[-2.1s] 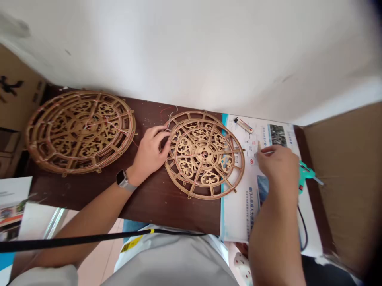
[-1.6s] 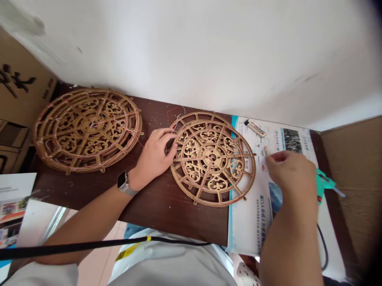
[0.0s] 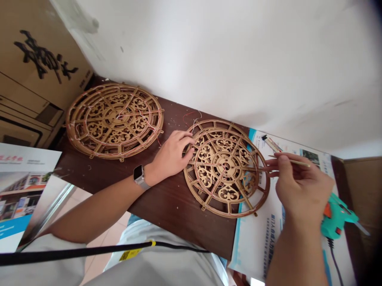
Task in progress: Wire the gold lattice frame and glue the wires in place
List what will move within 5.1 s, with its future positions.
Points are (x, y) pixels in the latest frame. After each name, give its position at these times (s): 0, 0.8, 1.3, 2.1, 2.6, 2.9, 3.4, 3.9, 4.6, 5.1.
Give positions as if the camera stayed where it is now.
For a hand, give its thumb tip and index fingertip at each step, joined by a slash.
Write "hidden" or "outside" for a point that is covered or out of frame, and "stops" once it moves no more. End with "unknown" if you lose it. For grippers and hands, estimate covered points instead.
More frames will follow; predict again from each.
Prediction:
thin wooden stick: (291, 160) (316, 170) (259, 168) (244, 167) (248, 168) (250, 170) (236, 186) (235, 188) (246, 182) (245, 187)
round gold lattice frame: (226, 168) (227, 166) (227, 166) (227, 165) (227, 166) (228, 165) (228, 166) (228, 166) (234, 168) (234, 167)
left hand: (192, 148)/(195, 145) (206, 173)/(217, 159) (207, 166)/(216, 163) (207, 166)/(215, 166) (206, 168)/(213, 165) (209, 171)/(213, 166) (210, 174)/(214, 166) (210, 174)/(214, 166) (219, 182)/(226, 180) (216, 180)/(217, 182)
right hand: (277, 157)/(274, 155) (308, 160)/(295, 167) (252, 163)/(246, 165) (236, 164)/(233, 165) (239, 163)/(235, 165) (244, 164)/(239, 169) (222, 185)/(229, 196) (222, 191)/(224, 193) (238, 181)/(232, 183) (232, 188)/(229, 185)

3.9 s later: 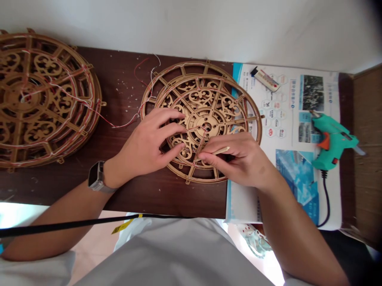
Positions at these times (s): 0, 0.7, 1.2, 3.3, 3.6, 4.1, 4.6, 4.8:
thin wooden stick: (215, 154) (225, 145) (224, 153) (236, 139) (225, 154) (221, 157) (220, 156) (223, 154)
left hand: (185, 144)/(188, 133) (194, 153)/(202, 148) (191, 150)/(192, 153) (167, 130)/(171, 120) (189, 167)/(197, 164) (196, 171)/(200, 170) (202, 169)/(200, 167) (203, 168)/(202, 169)
right hand: (199, 162)/(203, 164) (213, 147)/(208, 150) (208, 157)/(200, 157) (220, 132)/(219, 146) (204, 157)/(220, 168) (203, 163)/(212, 170) (201, 162)/(209, 167) (203, 162)/(211, 165)

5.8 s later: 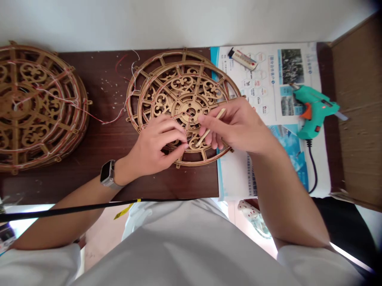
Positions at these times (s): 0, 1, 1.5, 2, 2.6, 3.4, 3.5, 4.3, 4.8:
thin wooden stick: (211, 128) (204, 136) (213, 115) (228, 102) (220, 107) (215, 110) (216, 109) (227, 104) (228, 103)
round gold lattice frame: (191, 112) (191, 113) (190, 113) (190, 113) (190, 113) (190, 113) (190, 113) (190, 123) (190, 125)
left hand: (188, 144)/(186, 145) (193, 151)/(189, 150) (176, 132)/(180, 136) (93, 84)/(93, 84) (138, 106)/(139, 94) (150, 114)/(141, 90) (150, 115)/(139, 86) (152, 122)/(145, 111) (156, 134)/(144, 117)
right hand: (190, 125)/(200, 134) (184, 140)/(192, 149) (206, 102)/(198, 119) (219, 87)/(215, 102) (211, 100)/(208, 108) (205, 104)/(205, 110) (205, 104)/(205, 108) (217, 93)/(218, 104) (221, 90)/(220, 102)

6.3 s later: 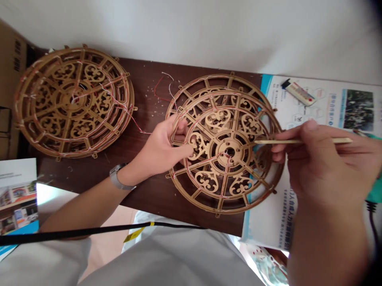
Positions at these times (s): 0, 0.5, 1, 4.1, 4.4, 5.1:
thin wooden stick: (303, 141) (337, 127) (371, 112) (321, 126) stops
round gold lattice frame: (229, 153) (240, 141) (243, 140) (230, 128) (240, 128) (231, 127)
left hand: (192, 152)/(181, 134) (189, 150)/(171, 126) (191, 152)/(176, 129) (198, 135)/(171, 89) (196, 133)/(191, 97) (204, 168)/(226, 166)

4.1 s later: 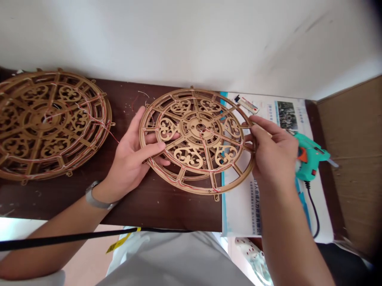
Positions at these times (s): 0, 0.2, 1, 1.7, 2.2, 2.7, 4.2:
thin wooden stick: (260, 129) (260, 128) (261, 127) (244, 149) (232, 154) (232, 158) (267, 152)
left hand: (169, 143)/(145, 106) (167, 141)/(162, 113) (180, 171)/(195, 167) (177, 165)/(189, 164) (178, 165)/(187, 163) (176, 162)/(187, 162) (176, 161)/(188, 163)

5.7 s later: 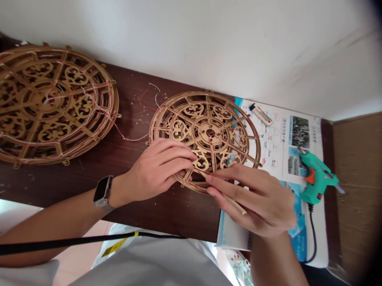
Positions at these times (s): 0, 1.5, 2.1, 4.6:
thin wooden stick: (221, 191) (255, 187) (247, 187) (279, 156)
teal hot glue gun: (318, 176) (318, 176) (318, 176) (353, 191)
right hand: (210, 186)/(208, 185) (234, 177)/(231, 178) (227, 181)/(223, 176) (317, 200)/(325, 205)

